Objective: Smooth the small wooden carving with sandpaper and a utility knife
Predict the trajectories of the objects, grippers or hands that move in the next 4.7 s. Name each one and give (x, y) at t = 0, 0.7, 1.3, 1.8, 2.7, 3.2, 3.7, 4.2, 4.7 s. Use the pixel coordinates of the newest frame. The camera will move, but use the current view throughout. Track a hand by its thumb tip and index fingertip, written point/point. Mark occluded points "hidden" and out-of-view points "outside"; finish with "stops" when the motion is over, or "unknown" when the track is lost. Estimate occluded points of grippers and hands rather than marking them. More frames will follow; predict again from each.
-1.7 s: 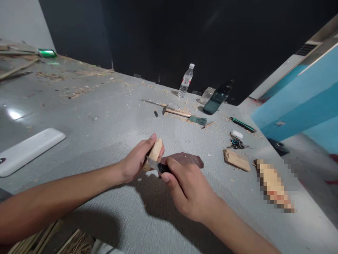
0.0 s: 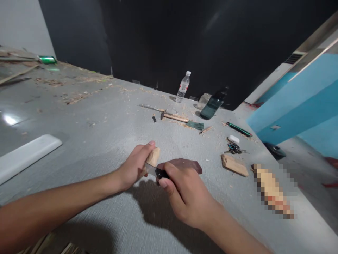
small wooden carving: (153, 158) (159, 179) (153, 159) (156, 164) (153, 168) (158, 170) (155, 162) (154, 165) (156, 160)
yellow utility knife: (161, 174) (206, 136) (161, 173) (171, 152) (162, 176) (209, 138) (165, 173) (172, 161) (166, 171)
left hand: (157, 140)/(148, 162) (169, 155)/(158, 178) (158, 141)/(149, 162) (163, 150)/(156, 171) (165, 145)/(154, 170) (166, 152)/(157, 175) (157, 141)/(150, 165) (157, 140)/(150, 160) (157, 140)/(148, 162)
right hand: (158, 177)/(163, 186) (193, 136)/(193, 147) (159, 176)/(163, 183) (177, 149)/(180, 156) (159, 183)/(160, 188) (200, 140)/(201, 150) (161, 180)/(163, 182) (173, 165)/(176, 170) (161, 177)/(164, 177)

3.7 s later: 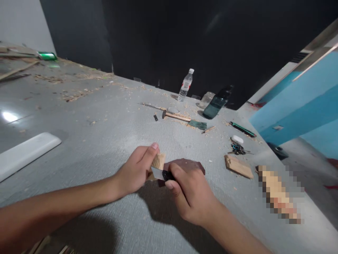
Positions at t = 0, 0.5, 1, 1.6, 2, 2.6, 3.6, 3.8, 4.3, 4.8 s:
small wooden carving: (157, 164) (156, 166) (158, 161) (154, 158) (156, 160) (160, 165) (159, 168) (160, 168) (166, 166) (163, 162)
yellow utility knife: (167, 176) (175, 163) (169, 173) (172, 165) (166, 173) (202, 145) (190, 218) (190, 192) (191, 186) (195, 185)
left hand: (159, 141)/(151, 166) (159, 140)/(151, 161) (159, 141)/(150, 164) (159, 137)/(151, 157) (161, 141)/(151, 162) (172, 154)/(160, 176) (167, 149)/(157, 171) (164, 142)/(166, 163) (175, 173)/(169, 165) (167, 153)/(169, 169)
right hand: (164, 183)/(165, 185) (176, 167)/(179, 172) (163, 180)/(166, 179) (169, 171)/(173, 177) (164, 179)/(166, 183) (193, 146)/(197, 155) (165, 194)/(168, 206) (179, 163)/(180, 179) (186, 156)/(184, 168) (187, 156)/(187, 167)

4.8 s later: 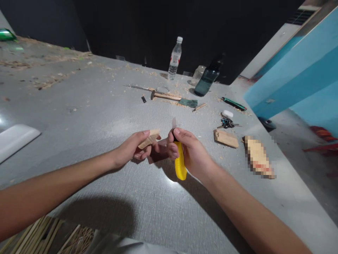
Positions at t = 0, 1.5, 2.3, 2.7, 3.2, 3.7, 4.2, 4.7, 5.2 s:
small wooden carving: (149, 139) (150, 150) (147, 151) (147, 152) (149, 152) (147, 152) stops
yellow utility knife: (180, 155) (174, 179) (173, 178) (172, 177) (175, 181) (174, 180) (174, 181) (172, 174) (176, 180)
left hand: (152, 130)/(158, 146) (163, 173)/(152, 151) (161, 170)/(150, 153) (160, 169)/(149, 153) (163, 177)/(149, 152) (161, 168)/(149, 153) (160, 172)/(150, 153) (162, 161)/(149, 156) (165, 174)/(152, 151)
right hand: (171, 129)/(172, 141) (150, 160)/(162, 174) (150, 155)/(162, 171) (150, 158)/(161, 174) (149, 160)/(162, 178) (151, 154)/(162, 174) (150, 158)/(162, 175) (153, 148)/(163, 167) (150, 158)/(162, 176)

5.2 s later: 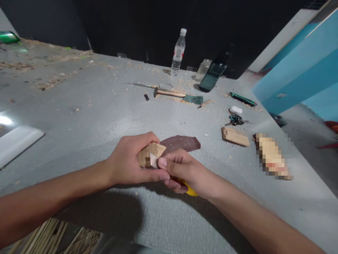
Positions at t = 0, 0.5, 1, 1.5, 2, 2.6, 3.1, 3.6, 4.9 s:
yellow utility knife: (185, 185) (182, 182) (189, 186) (182, 181) (188, 188) (181, 180) (187, 188) (184, 180) (183, 180)
left hand: (171, 177)/(156, 152) (169, 163)/(155, 152) (167, 170)/(158, 153) (169, 161)/(152, 154) (173, 180)/(153, 156) (168, 159)/(152, 154) (168, 174)/(153, 155) (171, 164)/(153, 159) (171, 174)/(158, 161)
right hand: (156, 161)/(169, 180) (157, 150)/(167, 172) (158, 158)/(171, 177) (161, 144)/(169, 167) (156, 159)/(169, 181) (161, 142)/(169, 165) (157, 158)/(169, 178) (158, 147)/(168, 165) (157, 154)/(167, 171)

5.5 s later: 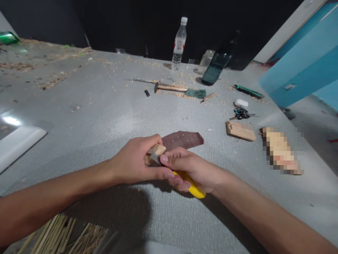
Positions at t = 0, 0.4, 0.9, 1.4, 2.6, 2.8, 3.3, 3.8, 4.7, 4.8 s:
small wooden carving: (155, 153) (155, 151) (155, 152) (153, 150) (159, 155) (154, 146) (159, 151) (156, 147) (155, 145) (156, 144)
yellow utility knife: (185, 179) (183, 178) (185, 182) (183, 184) (182, 171) (184, 173) (185, 179) (186, 166) (190, 175) (187, 178)
left hand: (174, 174)/(156, 157) (173, 163)/(153, 155) (174, 166)/(155, 152) (175, 163)/(155, 152) (176, 160)/(165, 156) (173, 160)/(158, 150) (178, 174)/(154, 153) (176, 160)/(156, 151) (176, 166)/(167, 147) (177, 173)/(168, 147)
right hand: (158, 157)/(170, 174) (158, 149)/(171, 169) (159, 154)/(170, 173) (162, 141)/(171, 167) (165, 135)/(172, 157) (168, 134)/(173, 158) (158, 154)/(174, 179) (171, 130)/(177, 153) (165, 142)/(178, 165) (160, 150)/(174, 170)

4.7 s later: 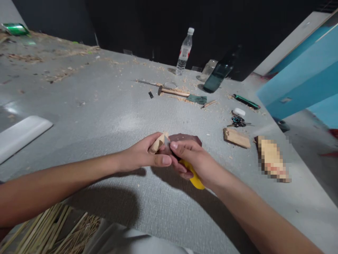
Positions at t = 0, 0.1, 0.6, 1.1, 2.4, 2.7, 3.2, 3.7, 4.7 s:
small wooden carving: (158, 143) (159, 143) (162, 147) (159, 148) (157, 142) (155, 139) (157, 135) (159, 132) (161, 139)
yellow utility knife: (190, 171) (186, 174) (183, 180) (182, 175) (189, 159) (187, 163) (185, 165) (182, 167) (198, 144)
left hand: (177, 163)/(168, 147) (177, 169)/(169, 146) (176, 179)/(170, 154) (177, 166)/(169, 155) (155, 136)/(169, 140) (155, 133)/(163, 132) (157, 131)/(161, 127) (158, 135)/(157, 124) (162, 139)/(161, 133)
right hand: (168, 141)/(178, 163) (164, 147)/(174, 167) (158, 153)/(172, 174) (162, 143)/(170, 163) (176, 131)/(177, 150) (173, 133)/(175, 154) (173, 134)/(173, 155) (163, 143)/(170, 161) (191, 122)/(183, 136)

